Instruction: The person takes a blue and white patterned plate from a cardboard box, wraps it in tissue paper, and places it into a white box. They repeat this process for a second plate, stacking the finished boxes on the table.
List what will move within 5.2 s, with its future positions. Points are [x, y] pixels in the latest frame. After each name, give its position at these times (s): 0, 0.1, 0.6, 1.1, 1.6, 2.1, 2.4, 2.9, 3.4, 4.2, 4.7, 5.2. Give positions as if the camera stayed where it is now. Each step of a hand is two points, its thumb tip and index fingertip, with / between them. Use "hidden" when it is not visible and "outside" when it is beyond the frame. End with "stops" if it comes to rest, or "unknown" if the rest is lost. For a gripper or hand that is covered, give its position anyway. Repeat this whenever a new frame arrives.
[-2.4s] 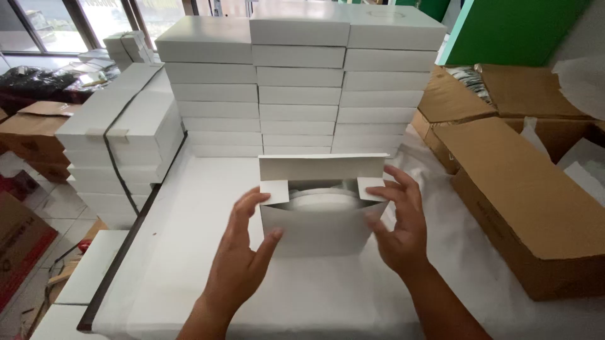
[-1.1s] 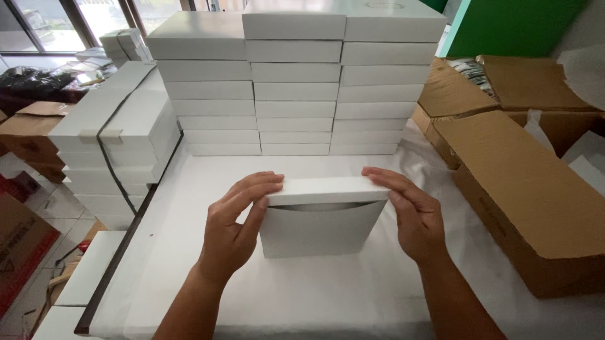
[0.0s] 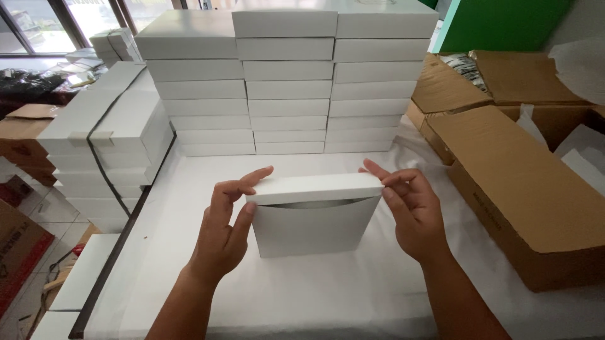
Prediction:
white gift box with gold emblem: [313, 213] [313, 214] [315, 215] [314, 214] [315, 217] [315, 218] [314, 216] [312, 217] [309, 218] [313, 219] [314, 219] [310, 285]
left hand: [250, 202]/[254, 197] [248, 201]/[252, 195] [251, 207]/[252, 201] [263, 208]/[256, 195] [260, 205]/[263, 195] [261, 206]/[263, 193] [269, 208]/[264, 193] [273, 218]/[263, 197] [294, 216]/[290, 199] [293, 204]/[290, 200] [272, 214]/[225, 185] [260, 302]/[263, 295]
right hand: [388, 190]/[384, 188] [387, 188]/[385, 187] [383, 195]/[382, 190] [386, 192]/[384, 194] [387, 204]/[381, 202] [374, 214]/[378, 203] [372, 212]/[391, 174] [362, 209]/[359, 195] [340, 213]/[332, 204] [364, 209]/[368, 209] [355, 241]/[379, 173] [373, 320]/[360, 304]

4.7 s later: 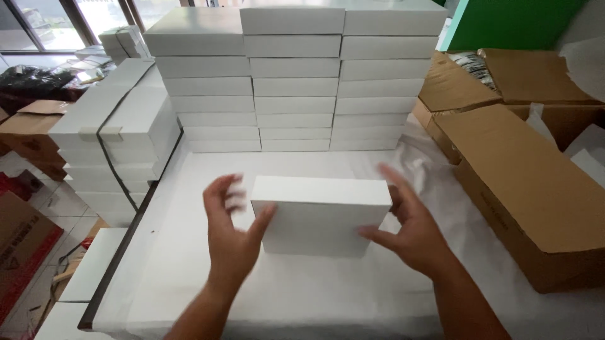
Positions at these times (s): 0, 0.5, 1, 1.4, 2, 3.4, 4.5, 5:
white gift box with gold emblem: [320, 213] [314, 280] [322, 262] [281, 187] outside [188, 6] hidden hidden
white gift box with gold emblem: [59, 323] [59, 323] [59, 323] [59, 323] hidden hidden outside outside
left hand: [277, 207]/[232, 179] [264, 295]/[267, 289] [272, 308]/[282, 251] [241, 240]/[237, 211] outside outside/[156, 28] outside outside
right hand: [360, 235]/[385, 168] [376, 314]/[364, 299] [379, 312]/[363, 277] [330, 224]/[320, 201] [284, 215]/[268, 214] [286, 236]/[268, 229] [304, 228]/[291, 222] [301, 229]/[288, 221]

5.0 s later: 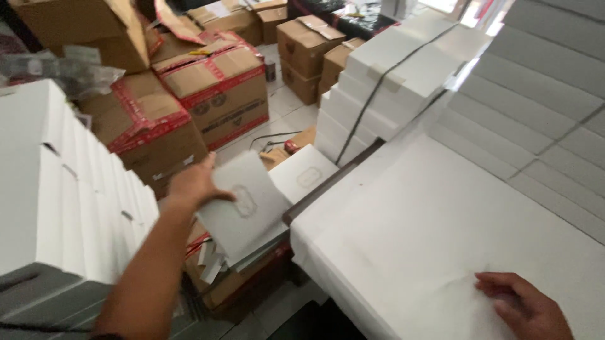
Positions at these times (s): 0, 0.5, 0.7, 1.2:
white gift box with gold emblem: [241, 203] [322, 97] [418, 155] [536, 259]
left hand: [237, 202]/[213, 154] [286, 103]/[286, 75] [384, 150]/[380, 134] [479, 223]/[480, 187]
right hand: [495, 301]/[481, 277] [494, 294]/[480, 273] [562, 292]/[520, 257] outside

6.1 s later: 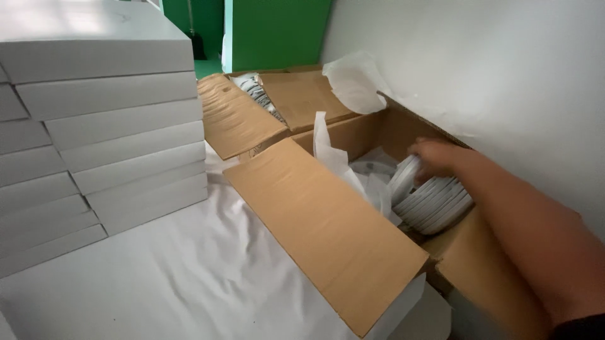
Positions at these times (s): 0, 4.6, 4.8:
blue and white floral plate: [402, 176] [374, 17] [228, 161]
blue and white floral plate: [408, 180] [376, 58] [246, 180]
white tissue paper sheet: hidden [369, 37] [233, 175]
right hand: [417, 184]/[409, 158] [413, 71]/[461, 45] [292, 214]/[320, 173]

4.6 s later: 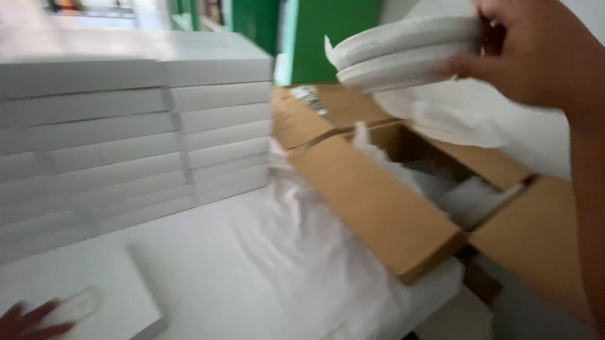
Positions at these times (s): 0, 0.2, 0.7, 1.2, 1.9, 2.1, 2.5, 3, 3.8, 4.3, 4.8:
blue and white floral plate: [406, 40] [301, 137] [212, 285] [210, 300] [214, 302] [213, 302] [211, 299] [215, 283] [275, 206] [265, 209] [265, 209]
blue and white floral plate: [408, 69] [303, 159] [212, 299] hidden hidden hidden hidden hidden [216, 295] stops
white tissue paper sheet: [402, 54] [303, 148] hidden hidden hidden hidden hidden hidden [225, 295] [203, 274] [192, 230]
left hand: outside/[68, 325] outside/[54, 339] outside/[18, 336] outside [167, 301]/[140, 312] [163, 293]/[146, 312] [156, 280]/[139, 306] [142, 268]/[134, 296] [163, 289]/[150, 296] [155, 264]/[167, 258] [173, 278]/[185, 271]
right hand: [436, 77]/[474, 57] [343, 175]/[363, 148] [237, 325]/[243, 308] outside/[237, 321] [234, 242]/[252, 246] [233, 243]/[252, 245] [232, 235]/[250, 243] [242, 234]/[247, 249] [304, 201]/[302, 208] [241, 224]/[252, 185] [250, 238]/[244, 239]

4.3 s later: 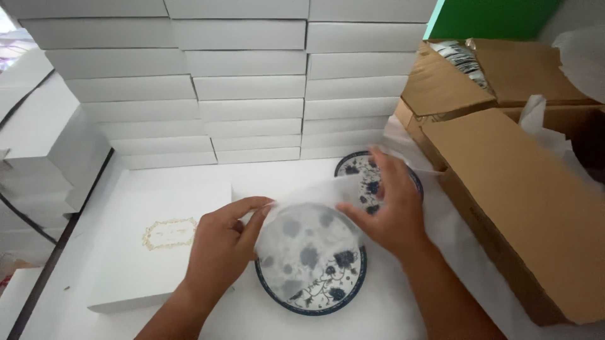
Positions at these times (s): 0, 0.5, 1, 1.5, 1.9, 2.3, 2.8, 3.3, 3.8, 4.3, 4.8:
white tissue paper sheet: [304, 236] [303, 188] [309, 257] [309, 257] [308, 258] [309, 257] [313, 256] stops
left hand: [263, 212]/[274, 208] [279, 232]/[290, 228] [271, 300]/[273, 303] [291, 250]/[292, 219] [319, 308]/[273, 218] [318, 318]/[282, 219] [322, 320]/[276, 218] [324, 319]/[276, 217] [322, 320]/[285, 218] [325, 320]/[278, 218] [321, 315]/[282, 214]
right hand: [348, 195]/[370, 155] [358, 214]/[349, 212] [380, 288]/[357, 258] [330, 219]/[315, 202] [307, 272]/[324, 202] [327, 231]/[328, 198] [319, 203]/[321, 211] [321, 193]/[325, 195] [318, 203]/[306, 190] [325, 194]/[320, 191] [396, 178]/[415, 162]

